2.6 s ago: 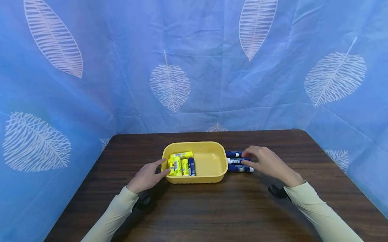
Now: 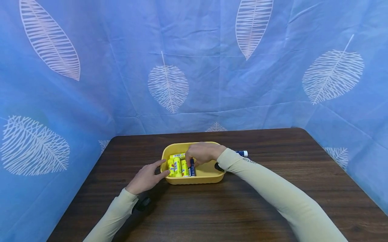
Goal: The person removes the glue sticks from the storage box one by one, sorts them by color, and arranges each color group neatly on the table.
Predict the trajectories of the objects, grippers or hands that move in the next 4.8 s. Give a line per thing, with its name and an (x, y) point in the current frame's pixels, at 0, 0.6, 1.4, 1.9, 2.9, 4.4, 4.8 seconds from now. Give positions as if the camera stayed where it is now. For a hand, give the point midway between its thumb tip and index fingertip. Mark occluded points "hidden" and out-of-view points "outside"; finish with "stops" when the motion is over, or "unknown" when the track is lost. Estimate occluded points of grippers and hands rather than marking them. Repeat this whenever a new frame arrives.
dark blue glue stick: (192, 168) (194, 168) (195, 168) (195, 166) (198, 155) (237, 160) (244, 165)
right hand: (198, 168) (200, 169) (201, 170) (201, 168) (204, 156) (245, 160) (252, 166)

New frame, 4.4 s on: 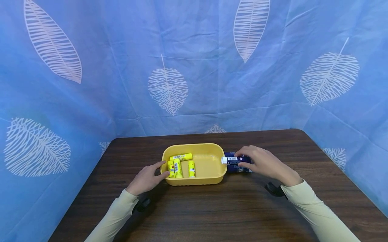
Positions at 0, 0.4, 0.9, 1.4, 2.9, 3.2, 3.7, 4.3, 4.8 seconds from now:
dark blue glue stick: (236, 161) (243, 166) (241, 172) (239, 177) (239, 178) (239, 178) (235, 178) stops
right hand: (243, 161) (251, 167) (249, 173) (248, 176) (249, 177) (250, 177) (249, 173) (233, 159) (212, 153)

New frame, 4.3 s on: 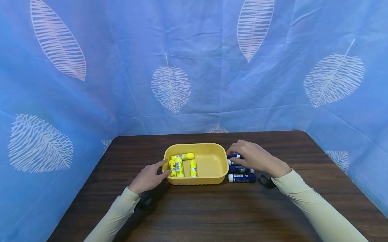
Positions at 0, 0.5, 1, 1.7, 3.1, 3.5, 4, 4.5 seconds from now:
yellow glue stick: (193, 168) (193, 168) (193, 168) (192, 169) (190, 166) (191, 160) (205, 151) (230, 145)
right hand: (236, 159) (214, 153) (200, 157) (196, 169) (197, 165) (199, 159) (214, 151) (238, 146)

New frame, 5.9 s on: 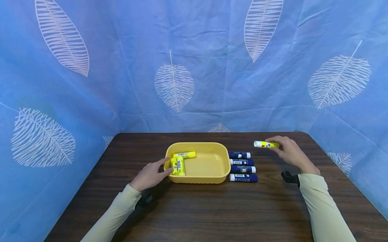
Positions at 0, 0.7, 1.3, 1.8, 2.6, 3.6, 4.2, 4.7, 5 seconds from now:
yellow glue stick: (267, 145) (265, 154) (264, 155) stops
right hand: (275, 145) (273, 153) (272, 155) (271, 155) (272, 156) (269, 148) (252, 149) (238, 156) (226, 158)

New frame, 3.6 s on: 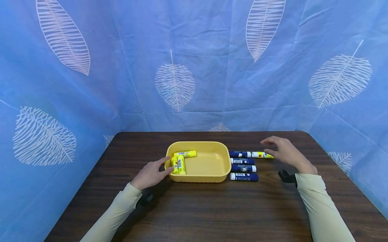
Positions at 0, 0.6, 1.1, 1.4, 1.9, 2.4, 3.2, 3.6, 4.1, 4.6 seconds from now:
yellow glue stick: (181, 165) (181, 165) (181, 165) (181, 165) (181, 165) (181, 165) (182, 166) (186, 168) (189, 168) (196, 165)
right hand: (269, 148) (253, 149) (239, 155) (227, 158) (202, 167) (192, 170) (190, 169) (191, 170) (194, 170) (202, 166)

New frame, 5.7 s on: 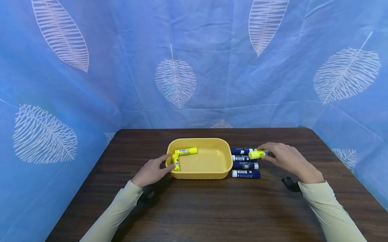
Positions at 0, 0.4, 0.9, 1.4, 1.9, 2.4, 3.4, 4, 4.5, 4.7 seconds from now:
yellow glue stick: (260, 154) (269, 154) (270, 158) stops
right hand: (267, 155) (276, 155) (276, 158) (275, 159) (274, 159) (274, 159) (265, 157) (227, 160) (199, 166) (194, 167)

